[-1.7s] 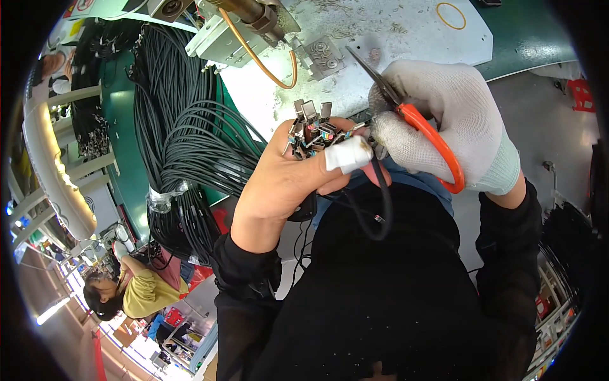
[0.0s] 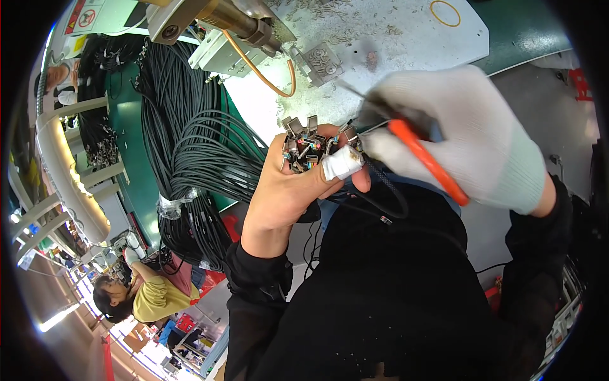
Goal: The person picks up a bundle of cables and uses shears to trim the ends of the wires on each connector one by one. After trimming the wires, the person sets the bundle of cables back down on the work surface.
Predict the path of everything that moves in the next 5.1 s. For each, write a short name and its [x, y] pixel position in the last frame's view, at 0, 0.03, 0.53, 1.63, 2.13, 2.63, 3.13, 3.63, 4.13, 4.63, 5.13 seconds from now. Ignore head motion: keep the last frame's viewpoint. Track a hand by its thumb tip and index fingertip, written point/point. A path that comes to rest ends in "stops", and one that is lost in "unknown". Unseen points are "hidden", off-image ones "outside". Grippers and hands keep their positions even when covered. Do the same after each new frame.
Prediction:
orange-handled shears: [404, 135] [395, 137] [413, 169] [388, 143] [365, 147] [368, 152] [376, 165] [367, 154] [331, 46] [329, 48] [328, 53]
bundle of black cables with metal connectors: [306, 148] [310, 147] [280, 171] [306, 191] [275, 147] [268, 144] [272, 138] [280, 134] [249, 82] [245, 80] [254, 88]
left hand: [355, 153]/[353, 148] [358, 153]/[354, 147] [334, 181]/[327, 160] [330, 164]/[328, 149] [318, 155]/[310, 139] [319, 135]/[304, 130] [324, 130]/[311, 127] [319, 126]/[310, 129] [277, 76]/[276, 77] [287, 78]/[281, 72] [288, 87]/[279, 70]
right hand: [404, 144]/[400, 124] [398, 143]/[395, 124] [405, 162]/[399, 140] [361, 144]/[382, 160] [353, 139]/[351, 122] [366, 145]/[364, 120] [355, 167]/[355, 154] [347, 156]/[353, 151] [299, 45]/[323, 63] [296, 57]/[325, 68] [294, 61]/[318, 71]

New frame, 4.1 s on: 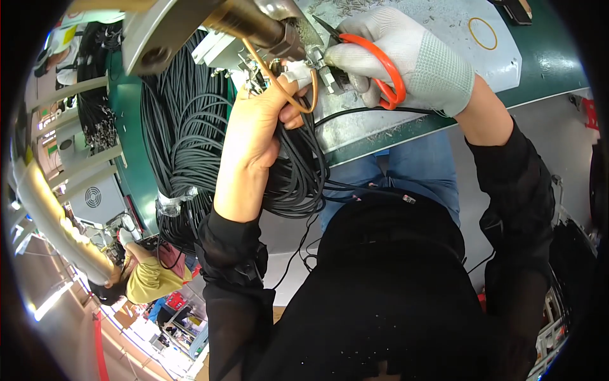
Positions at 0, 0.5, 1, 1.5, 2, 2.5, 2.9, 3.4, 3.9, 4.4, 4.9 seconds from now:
orange-handled shears: [366, 55] [363, 56] [360, 62] [356, 62] [368, 169] [437, 182] [437, 180] [395, 188] [396, 184] [395, 184] [395, 196]
bundle of black cables with metal connectors: [265, 81] [261, 79] [270, 88] [262, 85] [300, 164] [327, 196] [343, 208] [301, 172] [305, 164] [310, 160] [296, 158]
left hand: [297, 77]/[296, 78] [309, 81]/[302, 72] [309, 92]/[299, 69] [307, 93]/[297, 78] [345, 184]/[325, 145] [366, 198]/[360, 174] [365, 195]/[373, 177] [346, 192]/[347, 173] [363, 169]/[336, 157] [365, 166]/[341, 158] [353, 161]/[335, 157]
right hand: [330, 49]/[353, 72] [324, 62]/[353, 77] [321, 67]/[345, 79] [323, 67]/[344, 78] [367, 167]/[386, 157] [414, 169]/[417, 189] [412, 177]/[419, 196] [382, 181]/[385, 164] [406, 172]/[402, 155] [404, 168]/[406, 150] [376, 201]/[372, 183]

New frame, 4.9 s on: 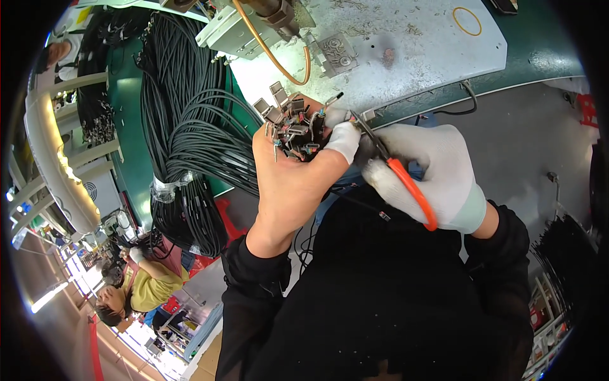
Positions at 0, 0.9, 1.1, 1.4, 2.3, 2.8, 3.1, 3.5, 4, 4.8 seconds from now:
orange-handled shears: [396, 167] [357, 44] [353, 41] [350, 37] [352, 41] [401, 121] [410, 152] [390, 178] [383, 173] [373, 62]
bundle of black cables with metal connectors: [294, 128] [259, 67] [258, 67] [257, 63] [260, 71] [308, 148] [306, 166] [299, 161] [303, 158] [258, 81]
left hand: [351, 130]/[333, 126] [296, 68]/[294, 71] [297, 67]/[292, 67] [304, 65]/[295, 59] [299, 74]/[293, 63] [340, 155]/[336, 143] [354, 165]/[346, 146] [357, 152]/[341, 140] [353, 147]/[339, 140] [291, 79]/[289, 72]
right hand: [376, 172]/[371, 154] [326, 39]/[345, 59] [319, 39]/[343, 58] [315, 39]/[343, 60] [320, 56]/[341, 64] [378, 119]/[388, 133] [389, 162]/[390, 145] [388, 172]/[390, 149] [378, 162]/[377, 142] [346, 55]/[360, 75]

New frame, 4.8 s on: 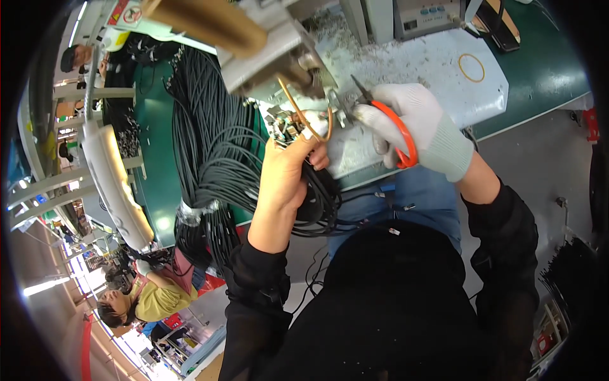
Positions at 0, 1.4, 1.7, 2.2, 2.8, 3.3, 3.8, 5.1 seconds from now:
orange-handled shears: [386, 118] [366, 102] [425, 217] [426, 244] [392, 252] [386, 242] [417, 247] [390, 223]
bundle of black cables with metal connectors: [287, 129] [292, 125] [301, 186] [320, 217] [321, 212] [324, 209] [314, 200] [322, 202]
left hand: [316, 129]/[315, 123] [324, 124]/[321, 123] [334, 193]/[331, 183] [348, 239]/[347, 224] [344, 200]/[341, 187] [348, 204]/[332, 170] [346, 195]/[334, 169] [354, 195]/[334, 184]
right hand: [364, 113]/[375, 129] [344, 106]/[360, 122] [402, 224]/[407, 226] [398, 269]/[412, 265] [373, 250]/[367, 259] [363, 235]/[364, 251] [386, 245]/[382, 255] [376, 225]/[399, 217]

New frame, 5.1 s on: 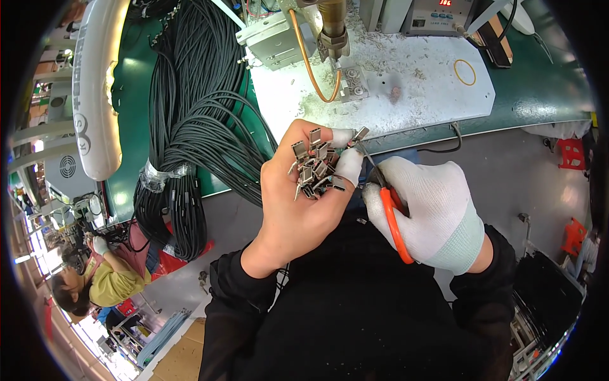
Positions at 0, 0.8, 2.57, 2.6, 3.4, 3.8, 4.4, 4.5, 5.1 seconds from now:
orange-handled shears: [386, 195] [389, 209] [429, 161] [428, 160] [323, 196] [372, 190] [418, 193] [415, 191] [408, 195]
bundle of black cables with metal connectors: [317, 166] [281, 151] [305, 153] [303, 158] [270, 143] [314, 148] [341, 180] [343, 183] [342, 218]
left hand: [351, 162]/[333, 147] [333, 153]/[327, 143] [336, 157]/[338, 143] [336, 160]/[338, 145] [299, 142]/[312, 137] [342, 154]/[344, 154] [371, 215]/[363, 187] [372, 213]/[365, 183] [348, 214]/[382, 198]
right hand: [372, 197]/[395, 190] [376, 203]/[386, 197] [412, 145]/[407, 150] [411, 146]/[407, 150] [324, 192]/[327, 172] [353, 184]/[368, 175] [404, 183]/[392, 197] [398, 179]/[386, 195] [387, 179]/[381, 200]

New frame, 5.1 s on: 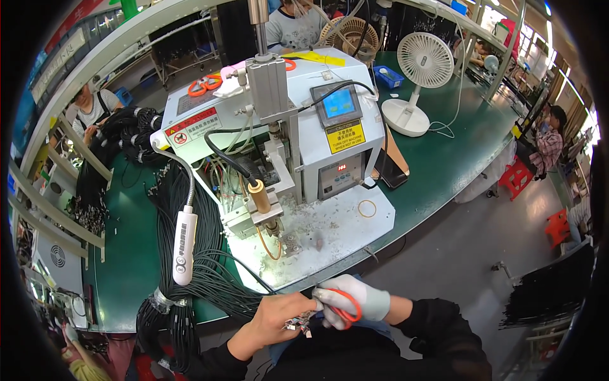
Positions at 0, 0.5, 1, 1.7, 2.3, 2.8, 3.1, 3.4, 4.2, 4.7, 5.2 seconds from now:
orange-handled shears: [338, 300] [316, 291] [322, 303] [323, 301] [318, 300] [325, 255] [303, 237] [302, 237] [301, 236] [336, 257] [326, 283]
bundle of black cables with metal connectors: [299, 322] [268, 287] [271, 294] [272, 291] [273, 287] [247, 257] [250, 247] [249, 247] [253, 254] [244, 267] [272, 290]
left hand: [304, 321]/[318, 304] [291, 290]/[290, 282] [299, 294]/[293, 286] [299, 289]/[290, 286] [300, 287]/[295, 284] [266, 262]/[264, 264] [268, 250]/[269, 251] [271, 248]/[270, 241] [276, 253]/[273, 242] [273, 265]/[273, 269] [298, 297]/[292, 291]
right hand: [320, 294]/[322, 308] [307, 286]/[309, 279] [321, 299]/[313, 285] [313, 300]/[311, 292] [306, 296]/[308, 288] [309, 252]/[313, 263] [287, 235]/[297, 246] [285, 237]/[297, 249] [285, 237]/[295, 248] [320, 259]/[327, 264] [310, 288]/[316, 285]

